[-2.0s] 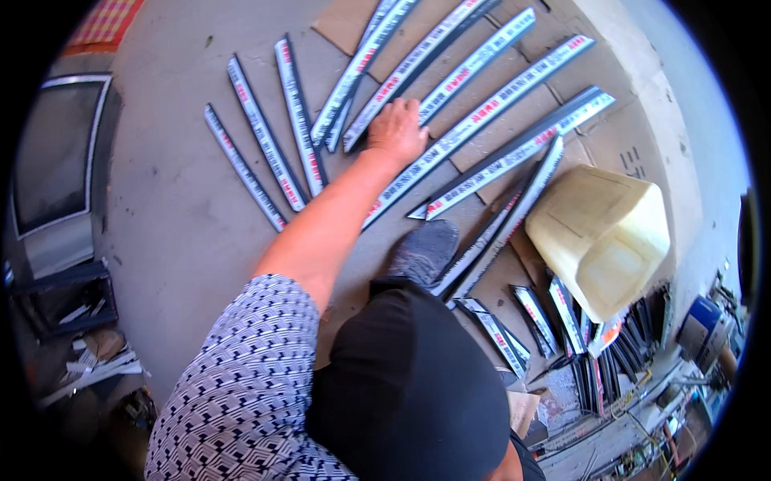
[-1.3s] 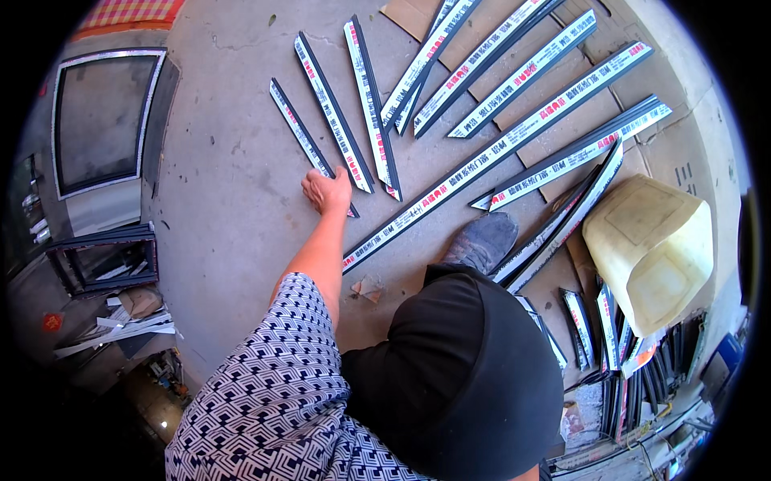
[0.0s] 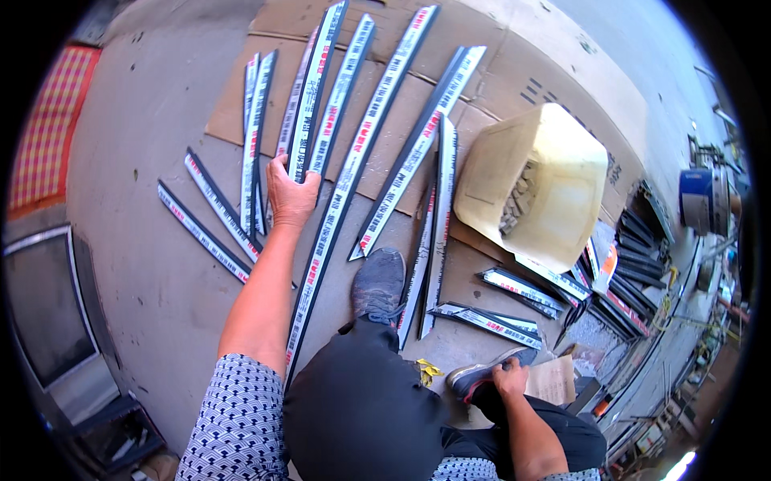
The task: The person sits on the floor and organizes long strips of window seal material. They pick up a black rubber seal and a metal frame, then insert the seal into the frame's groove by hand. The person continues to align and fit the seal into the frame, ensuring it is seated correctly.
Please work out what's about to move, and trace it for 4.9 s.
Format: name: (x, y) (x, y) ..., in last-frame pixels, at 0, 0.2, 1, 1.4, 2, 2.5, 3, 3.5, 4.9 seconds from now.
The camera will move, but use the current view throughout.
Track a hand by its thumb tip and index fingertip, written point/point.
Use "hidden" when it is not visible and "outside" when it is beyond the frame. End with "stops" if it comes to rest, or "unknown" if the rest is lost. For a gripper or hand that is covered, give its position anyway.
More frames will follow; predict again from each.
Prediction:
long black frame strip with white printed film: (312, 94) (328, 95) (337, 90) (344, 111) stops
left hand: (307, 172)/(285, 158) (315, 169)/(293, 154) (324, 165)/(300, 150) (344, 199)/(334, 186) (328, 234)/(329, 228) (242, 121)/(265, 100) (474, 406)/(503, 382) (474, 389)/(489, 354) (488, 393)/(497, 355)
right hand: (498, 366)/(508, 361) (498, 366)/(508, 361) (498, 367)/(507, 361) (496, 367)/(507, 362) (485, 359)/(499, 358) (550, 343)/(553, 338) (595, 381)/(595, 378) (562, 390)/(568, 393) (562, 381)/(560, 380)

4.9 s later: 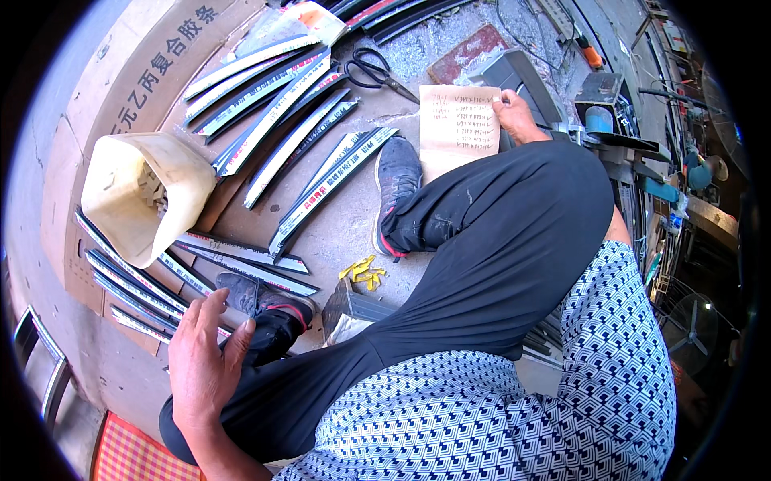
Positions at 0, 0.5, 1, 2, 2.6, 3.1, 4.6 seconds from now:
left hand: (249, 323)/(223, 296) (243, 327)/(221, 294) (243, 326)/(220, 293) (242, 327)/(220, 293) (242, 327)/(220, 292) (246, 325)/(221, 293) (298, 344)/(276, 314)
right hand: (492, 101)/(493, 101) (492, 101)/(494, 101) (491, 99)/(493, 101) (491, 100)/(492, 102) (492, 100)/(492, 102) (492, 100)/(494, 99) (422, 23)/(425, 19)

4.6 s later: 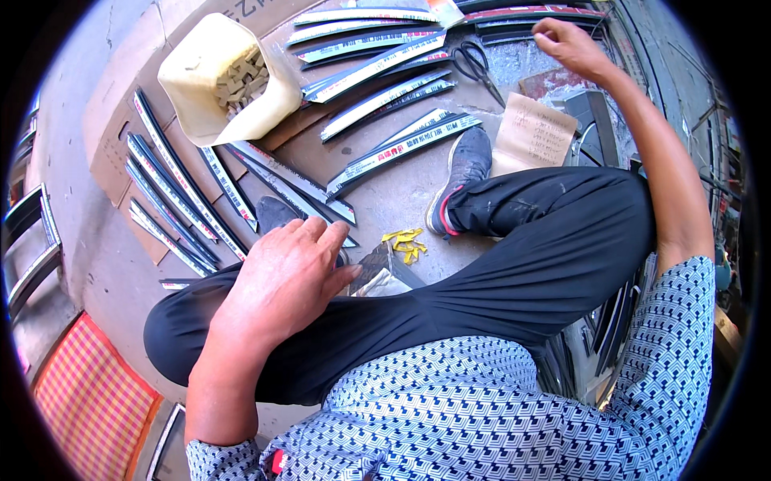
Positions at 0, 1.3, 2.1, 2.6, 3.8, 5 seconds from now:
pair of black frame strips marked 343: (385, 102) (388, 104) (393, 112) (388, 111) (429, 120) (417, 153)
left hand: (349, 270)/(337, 233) (351, 275)/(339, 226) (348, 276)/(336, 226) (347, 277)/(337, 226) (335, 266)/(326, 222) (331, 262)/(320, 222)
right hand: (536, 38)/(536, 36) (364, 105)/(384, 121) (372, 107)/(396, 124) (364, 106)/(389, 121) (415, 96)/(414, 100) (400, 151)/(410, 146)

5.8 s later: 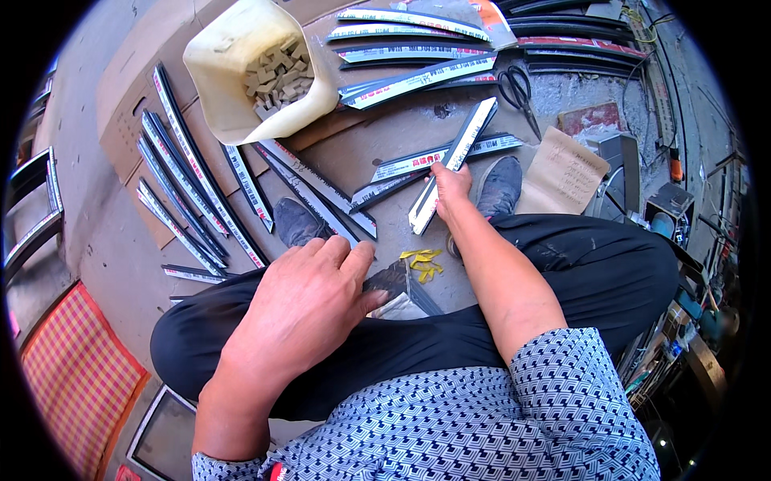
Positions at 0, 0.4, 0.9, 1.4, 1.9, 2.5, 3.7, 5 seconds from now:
pair of black frame strips marked 343: (452, 165) (453, 163) (458, 165) (451, 154) (438, 141) (418, 136) (281, 86) (280, 94)
pair of short black frame strips with white film: (407, 24) (407, 24) (407, 24) (407, 24) (407, 24) (407, 24) (407, 24) (390, 24)
left hand: (370, 298)/(363, 254) (373, 296)/(364, 252) (374, 295)/(363, 251) (375, 293)/(362, 248) (373, 292)/(362, 248) (374, 281)/(359, 236) (309, 202)/(270, 168) (314, 217)/(267, 185)
right hand: (431, 164)/(441, 158) (431, 163)/(440, 158) (435, 166)/(444, 161) (429, 153)/(439, 149) (415, 138)/(426, 136) (394, 130)/(403, 129) (352, 52)/(318, 66) (427, 36)/(421, 16)

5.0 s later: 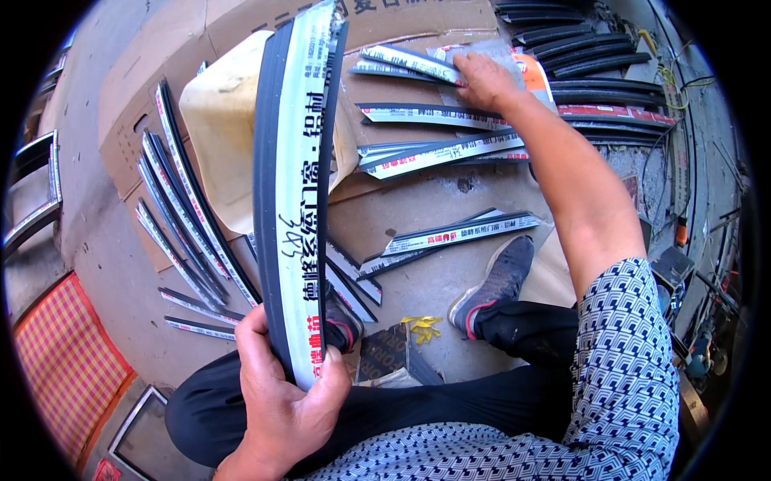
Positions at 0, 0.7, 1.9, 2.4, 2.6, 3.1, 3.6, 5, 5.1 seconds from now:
pair of black frame strips marked 343: (296, 192) (263, 226) (369, 239) (462, 290) (473, 290) (454, 310) (425, 318) (208, 245) (192, 271)
pair of short black frame strips with white film: (422, 67) (438, 152) (421, 202) stops
left hand: (335, 352)/(283, 306) (321, 362)/(271, 313) (348, 341)/(310, 312) (382, 360)/(360, 327) (385, 365)/(369, 337) (414, 384)/(377, 328) (403, 385)/(367, 336) (288, 365)/(280, 268) (231, 369)/(269, 276)
right hand: (461, 89)/(457, 64) (494, 167)/(494, 148) (393, 237)/(368, 203) (415, 370)/(423, 283) (395, 377)/(409, 301) (385, 420)/(379, 327) (365, 435)/(357, 332) (368, 334)/(384, 302) (343, 346)/(358, 319)

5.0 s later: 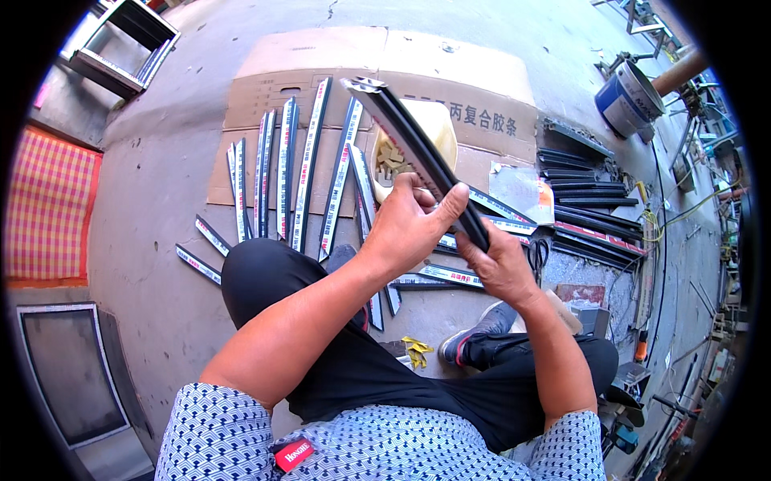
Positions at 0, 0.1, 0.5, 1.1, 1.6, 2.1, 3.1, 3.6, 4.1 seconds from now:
pair of black frame strips marked 343: (422, 156) (409, 159) (402, 145) (267, 105) (272, 114) (278, 119) (282, 112) (282, 116) (357, 138)
handful of small gray corner connectors: hidden hidden hidden hidden hidden hidden (409, 177) (435, 145) (480, 227)
left hand: (464, 193)/(433, 191) (454, 176)/(443, 182) (446, 178)/(435, 180) (259, 81)/(282, 87) (250, 89)/(275, 92) (239, 96)/(270, 98) (255, 85)/(278, 92) (250, 82)/(269, 93) (333, 89)/(344, 111)
right hand: (458, 241)/(464, 237) (443, 243)/(448, 241) (428, 240)/(435, 234) (448, 179)/(446, 179) (409, 177)/(407, 164) (408, 195)/(405, 175) (406, 181)/(412, 181) (430, 129)/(431, 148) (480, 233)/(482, 234)

